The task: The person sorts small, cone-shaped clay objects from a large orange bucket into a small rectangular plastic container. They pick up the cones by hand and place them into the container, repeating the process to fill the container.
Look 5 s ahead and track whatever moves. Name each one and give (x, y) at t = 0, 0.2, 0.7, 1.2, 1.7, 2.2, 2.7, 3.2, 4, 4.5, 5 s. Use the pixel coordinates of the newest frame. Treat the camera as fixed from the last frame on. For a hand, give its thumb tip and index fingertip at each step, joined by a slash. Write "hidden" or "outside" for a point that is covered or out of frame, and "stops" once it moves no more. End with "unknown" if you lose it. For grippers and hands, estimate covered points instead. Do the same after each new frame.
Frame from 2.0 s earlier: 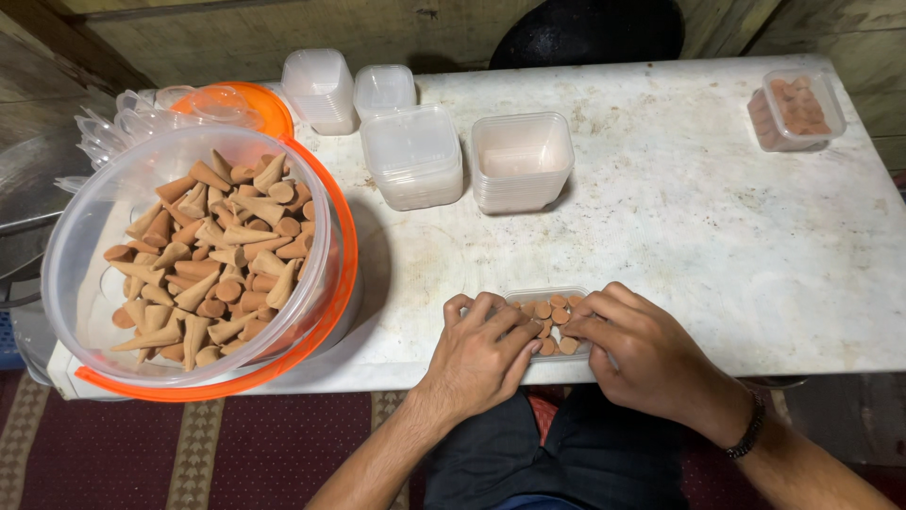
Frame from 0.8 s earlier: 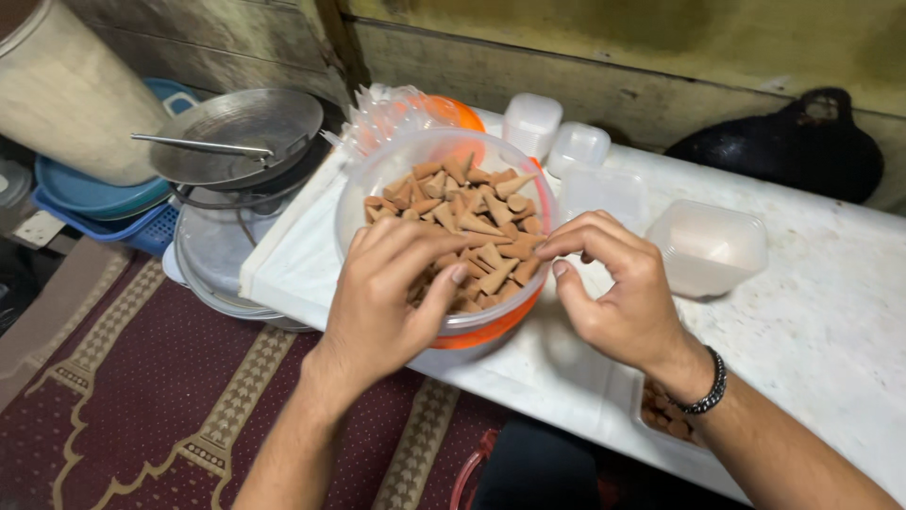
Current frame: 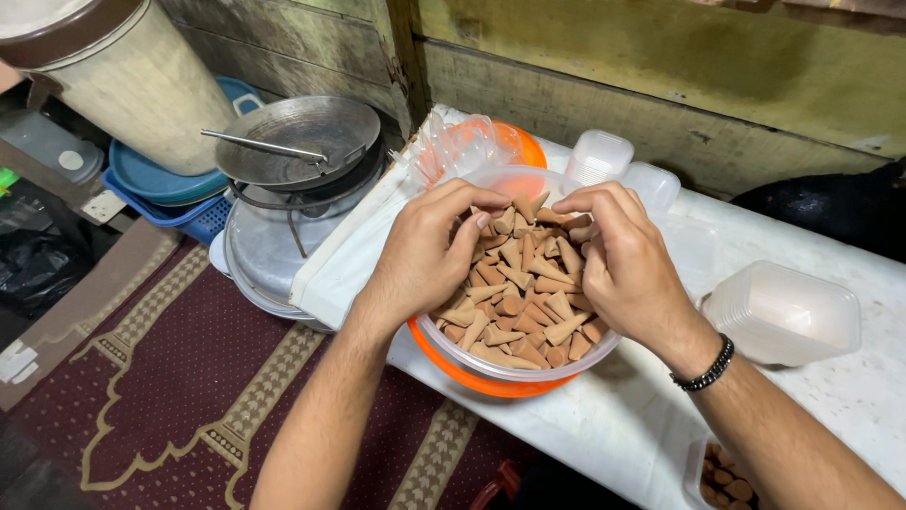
small tan clay cone: hidden hidden hidden hidden (479, 291) (492, 263) (502, 254) (504, 221) (507, 213) (514, 219) (514, 222)
left hand: (483, 216)/(510, 204) (477, 222)/(516, 217) (484, 279)/(494, 272) (458, 330)/(469, 311) (474, 295)/(484, 292) (494, 268)/(493, 262) (505, 274)/(509, 241) (502, 226)/(521, 184) (499, 210)/(525, 199) (505, 219)/(529, 205) (513, 231)/(526, 213)
right hand: (605, 234)/(558, 209) (597, 240)/(544, 219) (589, 243)/(537, 219) (587, 246)/(535, 225) (585, 248)/(536, 226) (585, 247)/(537, 226) (599, 239)/(557, 205) (558, 280)/(532, 264) (561, 246)/(546, 225) (578, 230)/(566, 198) (573, 222)/(571, 189)

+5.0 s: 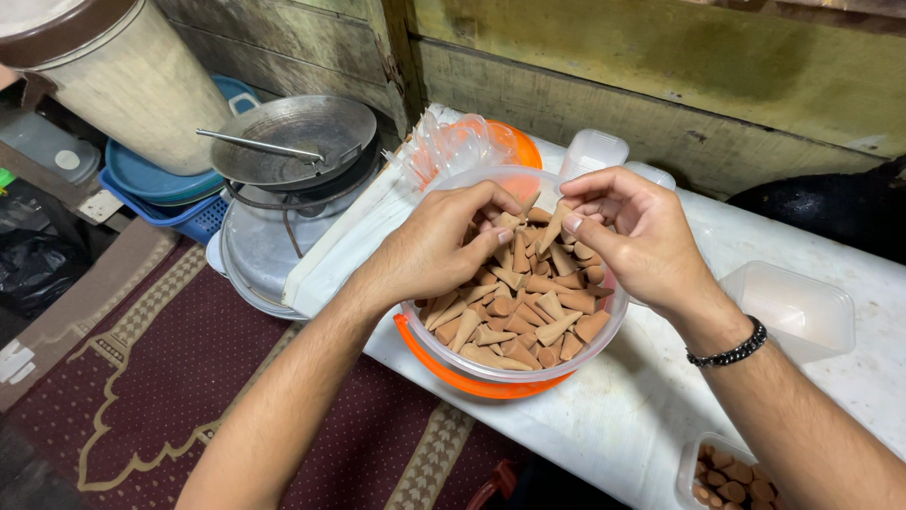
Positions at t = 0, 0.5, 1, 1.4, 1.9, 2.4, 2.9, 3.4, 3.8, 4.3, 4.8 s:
tan clay cone: hidden hidden (566, 226) (563, 238) (604, 278) (771, 396) (792, 506) outside (768, 509) (759, 508) (757, 509)
tan clay cone: (553, 227) (560, 260) (560, 260) (560, 260) hidden hidden hidden hidden hidden hidden hidden
left hand: (505, 232)/(519, 214) (510, 240)/(521, 224) (509, 243)/(519, 229) (504, 249)/(518, 232) (510, 255)/(519, 236) (718, 450)/(760, 426) (736, 490)/(761, 427) stops
right hand: (566, 223)/(564, 189) (587, 225)/(569, 212) (592, 228)/(576, 219) (576, 248)/(558, 226) (607, 287)/(583, 261) (775, 405)/(761, 376) outside/(793, 507) outside outside outside outside

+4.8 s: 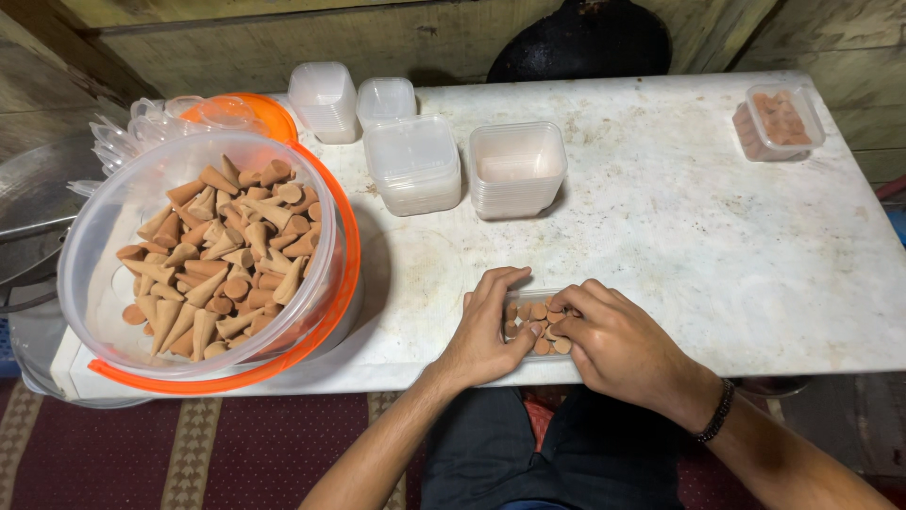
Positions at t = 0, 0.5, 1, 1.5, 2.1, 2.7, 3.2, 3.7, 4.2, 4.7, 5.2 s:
right hand: (574, 336)/(564, 340) (571, 335)/(561, 339) (556, 338)/(561, 336) (549, 344)/(552, 331) (558, 339)/(556, 337) (581, 327)/(560, 330) (580, 330)/(564, 337) (575, 329)/(563, 331) (588, 322)/(572, 323) (584, 329)/(561, 327) (590, 330)/(568, 327)

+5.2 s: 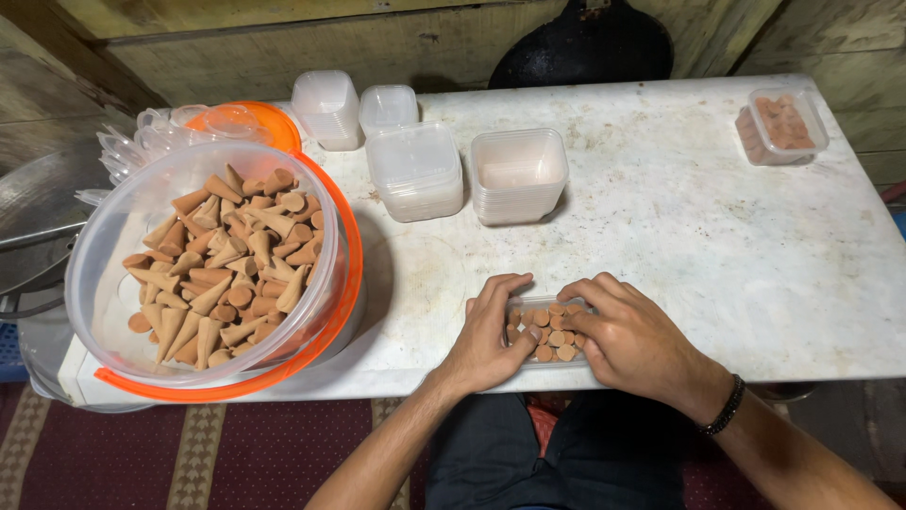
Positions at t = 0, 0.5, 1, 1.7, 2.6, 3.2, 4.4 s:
left hand: (532, 335)/(530, 280) (526, 332)/(528, 278) (533, 339)/(529, 279) (525, 328)/(524, 275) (172, 326)/(174, 276) (180, 305)/(184, 279) (123, 269)/(139, 255)
right hand: (592, 334)/(570, 332) (588, 336)/(568, 335) (588, 339)/(565, 340) (597, 333)/(575, 332) (322, 233)/(282, 230) (251, 218)/(183, 232) (255, 221)/(190, 231)

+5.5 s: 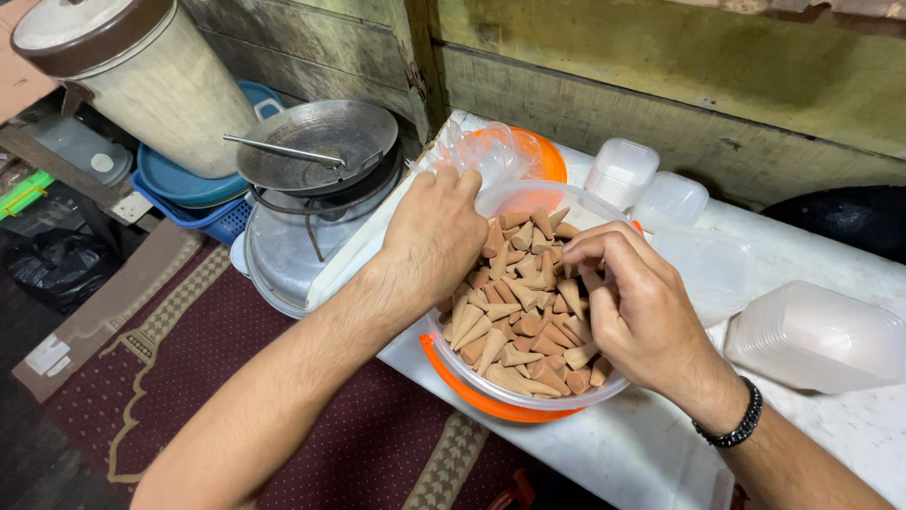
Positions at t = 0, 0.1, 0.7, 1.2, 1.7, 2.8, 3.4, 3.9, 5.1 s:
left hand: (463, 234)/(461, 228) (459, 238)/(458, 228) (495, 260)/(489, 247) (456, 289)/(450, 275) (445, 265)/(445, 260) (450, 240)/(463, 227) (480, 234)/(487, 232) (470, 239)/(471, 227) (473, 264)/(487, 256)
right hand: (614, 284)/(568, 260) (613, 284)/(568, 260) (609, 283)/(567, 260) (611, 285)/(568, 258) (612, 287)/(570, 260) (610, 287)/(568, 258) (610, 287)/(568, 257) (612, 286)/(570, 256) (647, 199)/(638, 178)

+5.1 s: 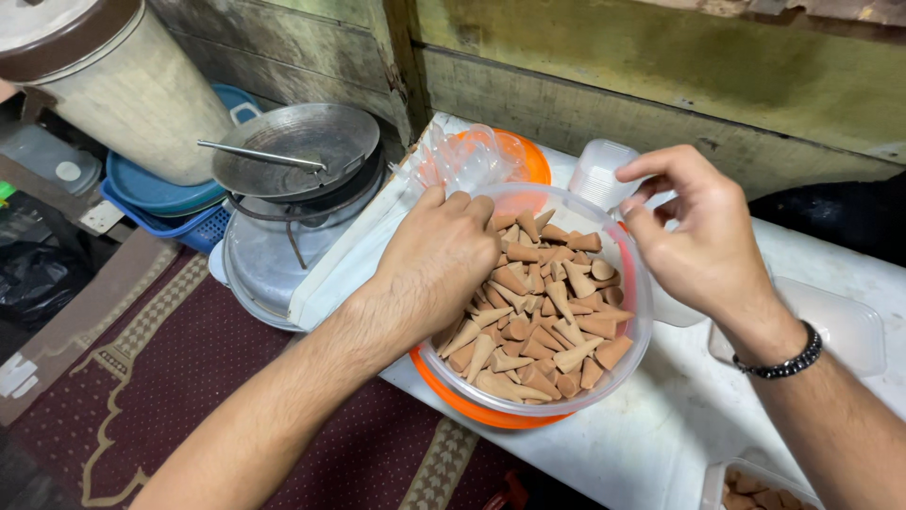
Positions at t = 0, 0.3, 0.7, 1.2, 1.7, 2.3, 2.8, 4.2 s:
left hand: (459, 269)/(473, 261) (484, 249)/(483, 255) (505, 253)/(504, 253) (502, 261)/(504, 259) (555, 317)/(557, 311) (524, 276)/(517, 266) (523, 290)/(532, 265) (540, 329)/(567, 244)
right hand: (631, 200)/(622, 179) (621, 255)/(601, 249) (584, 257)/(594, 237) (592, 306)/(606, 299) (601, 282)/(623, 281) (595, 320)/(593, 315) (593, 321)/(593, 318) (556, 304)/(562, 293)

